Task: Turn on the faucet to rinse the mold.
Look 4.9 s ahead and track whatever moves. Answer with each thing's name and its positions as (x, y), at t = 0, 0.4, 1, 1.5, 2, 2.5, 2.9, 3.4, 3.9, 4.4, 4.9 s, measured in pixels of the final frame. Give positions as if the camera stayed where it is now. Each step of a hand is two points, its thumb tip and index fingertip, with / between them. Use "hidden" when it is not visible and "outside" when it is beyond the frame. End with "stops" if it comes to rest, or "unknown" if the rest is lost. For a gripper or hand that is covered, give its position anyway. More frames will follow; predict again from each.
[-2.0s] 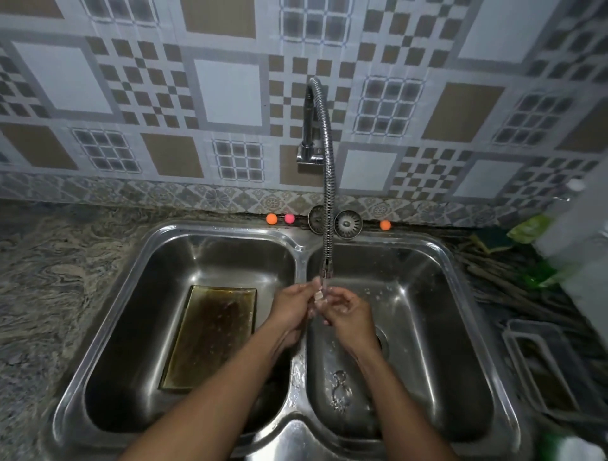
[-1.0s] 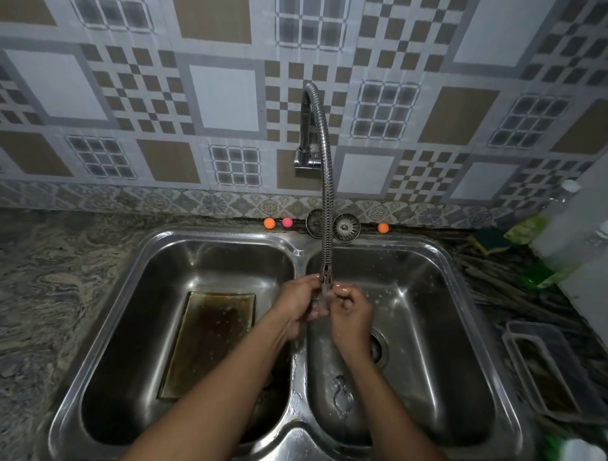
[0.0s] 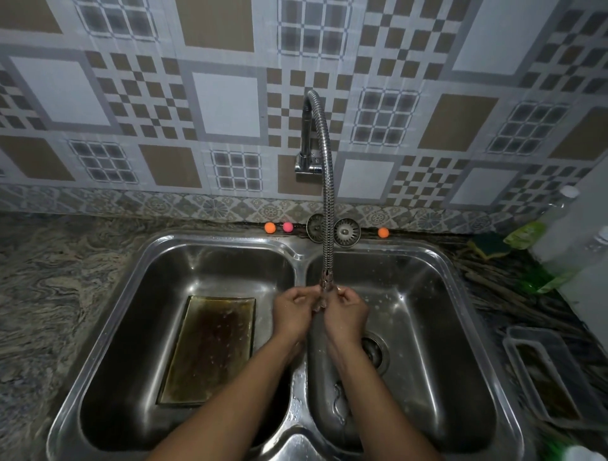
small metal cookie cutter mold: (321, 302) (331, 297) (400, 364) (417, 420) (375, 413) stops
rounded metal cookie cutter mold: hidden hidden (268, 383) (268, 383) (268, 383) (277, 359) (285, 339) (296, 310) (328, 307) (322, 308) (324, 310)
left hand: (317, 292)/(321, 291) (327, 292)/(326, 293) (396, 358)/(401, 364) (415, 404)/(423, 414) (385, 363)/(394, 374) (267, 367)/(263, 374) (269, 381)/(268, 384) (291, 310)/(296, 311) (322, 282)/(333, 291) (328, 293)/(328, 287) (318, 286)/(322, 286)
right hand: (328, 286)/(323, 291) (333, 290)/(313, 287) (406, 347)/(409, 364) (427, 397)/(431, 407) (405, 357)/(406, 370) (280, 330)/(274, 332) (260, 340)/(260, 351) (301, 289)/(292, 294) (333, 290)/(324, 299) (319, 307)/(316, 312) (333, 286)/(331, 290)

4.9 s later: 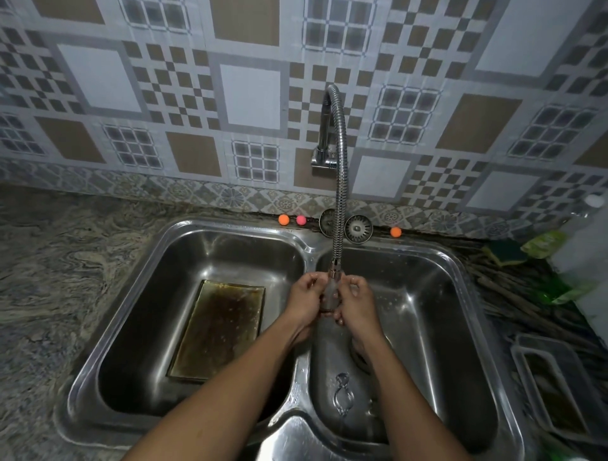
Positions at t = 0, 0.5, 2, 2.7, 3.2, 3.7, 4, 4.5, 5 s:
rounded metal cookie cutter mold: (330, 298) (333, 293) (332, 284) (378, 347) (408, 374) stops
metal ring cookie cutter mold: hidden hidden hidden (268, 376) (268, 376) hidden hidden hidden (276, 363)
left hand: (326, 277)/(330, 277) (329, 274)/(330, 273) (322, 270)/(327, 269) (370, 340)/(374, 339) (394, 379)/(400, 376) (313, 304)/(312, 307) (273, 377)/(264, 377) (272, 392)/(268, 384) (281, 367)/(281, 370)
right hand: (340, 277)/(339, 281) (340, 278)/(330, 288) (341, 278)/(344, 281) (387, 341)/(386, 345) unknown

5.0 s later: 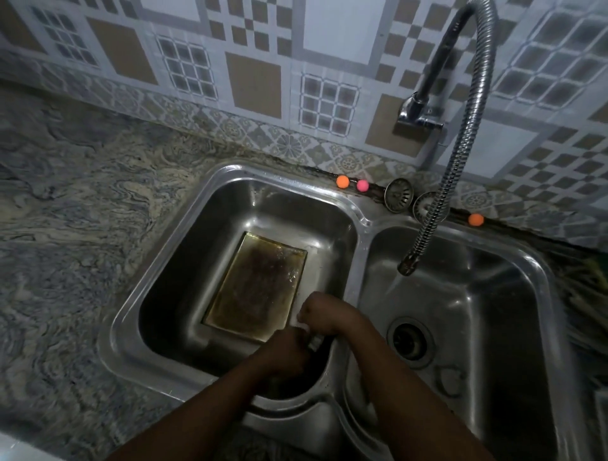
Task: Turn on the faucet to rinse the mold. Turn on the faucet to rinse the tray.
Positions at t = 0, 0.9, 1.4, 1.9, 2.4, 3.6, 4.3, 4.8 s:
metal ring cookie cutter mold: (310, 339) (393, 294) (385, 291) (387, 279) (389, 285) (407, 371) hidden hidden
left hand: (316, 347)/(314, 348) (402, 277)/(407, 274) (391, 270)/(403, 280) (391, 269)/(402, 270) (391, 257)/(390, 282) (411, 372)/(407, 370) (355, 282)/(357, 294) (233, 279)/(228, 277)
right hand: (303, 316)/(306, 321) (396, 282)/(383, 278) (403, 274)/(391, 278) (387, 283)/(392, 278) (390, 278)/(383, 275) (420, 362)/(413, 356) (362, 279)/(356, 291) (288, 301)/(289, 313)

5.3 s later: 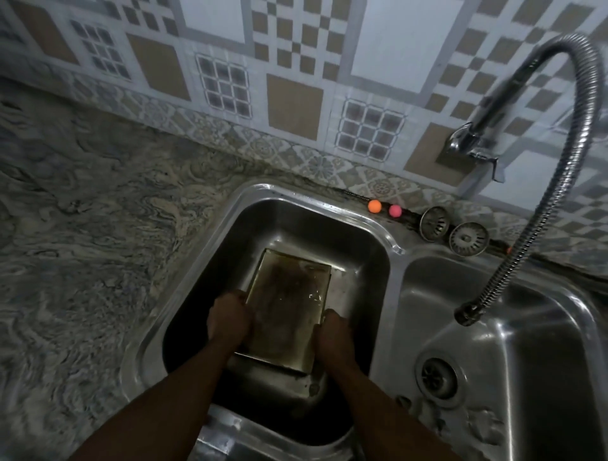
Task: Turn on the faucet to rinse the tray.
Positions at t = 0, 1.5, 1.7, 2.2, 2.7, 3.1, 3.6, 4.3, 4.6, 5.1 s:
dark stained metal tray: (283, 310) (445, 385) (444, 382) (444, 369) (462, 343) (468, 315) (442, 307) (470, 344) (514, 345) (460, 347)
left hand: (251, 304)/(250, 299) (434, 337)/(443, 344) (423, 337)/(431, 349) (424, 359)/(439, 347) (422, 314)/(427, 294) (431, 326)/(443, 302) (427, 346)/(447, 308) (449, 353)/(440, 313) (498, 343)/(499, 322) (437, 327)/(439, 308)
right hand: (321, 321)/(316, 321) (476, 397)/(466, 400) (476, 401)/(471, 405) (453, 357)/(454, 351) (419, 324)/(407, 301) (462, 373)/(455, 379) (444, 306)/(446, 295) (515, 379)/(502, 366) (531, 377)/(534, 352) (459, 373)/(456, 334)

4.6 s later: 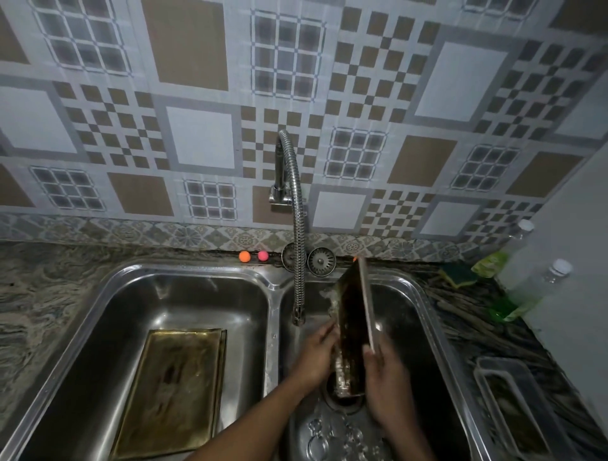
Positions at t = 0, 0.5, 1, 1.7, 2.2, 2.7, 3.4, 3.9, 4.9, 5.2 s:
dark stained metal tray: (353, 328) (325, 346) (315, 350) (309, 350) (319, 391) (313, 347) (326, 315) (369, 317) (334, 367) (342, 367)
left hand: (340, 330)/(340, 314) (300, 336)/(301, 321) (278, 336)/(278, 311) (277, 318)/(289, 312) (290, 351)/(299, 329) (291, 326)/(290, 303) (327, 328)/(339, 319) (324, 333)/(336, 322) (326, 372)/(318, 362) (301, 345)/(303, 345)
right hand: (364, 346)/(365, 327) (313, 365)/(312, 336) (283, 341)/(274, 314) (281, 353)/(272, 326) (314, 309)/(316, 311) (335, 340)/(348, 331) (331, 306)/(305, 321) (390, 329)/(390, 328) (362, 362)/(358, 357) (307, 342)/(302, 344)

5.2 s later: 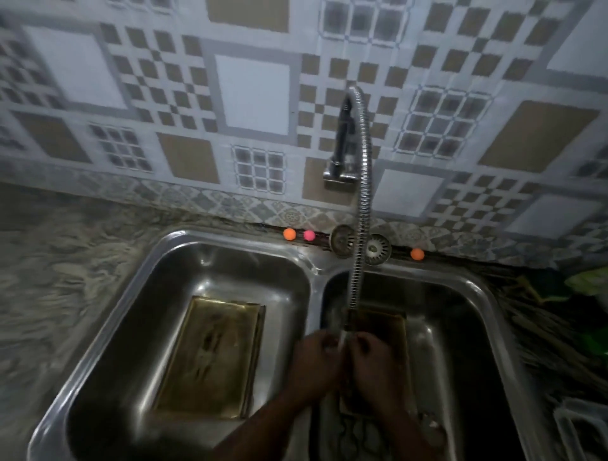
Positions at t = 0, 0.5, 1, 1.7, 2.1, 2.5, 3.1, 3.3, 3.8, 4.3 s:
golden stained metal tray: (209, 356) (216, 355) (211, 342) (348, 353) (360, 373) (366, 372) (375, 312) (377, 304) (368, 318) (362, 349)
left hand: (344, 344)/(347, 345) (180, 358)/(178, 354) (164, 342)/(164, 331) (317, 358)/(321, 334) (328, 365)/(333, 335) (336, 342)/(350, 332) (351, 336)/(357, 305) (347, 357)/(372, 301) (345, 325)/(358, 305) (326, 344)/(330, 311)
right hand: (350, 340)/(345, 341) (241, 360)/(245, 360) (235, 346)/(239, 347) (383, 382)/(394, 355) (352, 316)/(363, 303) (343, 317)/(350, 292) (371, 375)/(362, 364) (365, 349)/(358, 334) (355, 332)/(366, 302) (344, 349)/(342, 318)

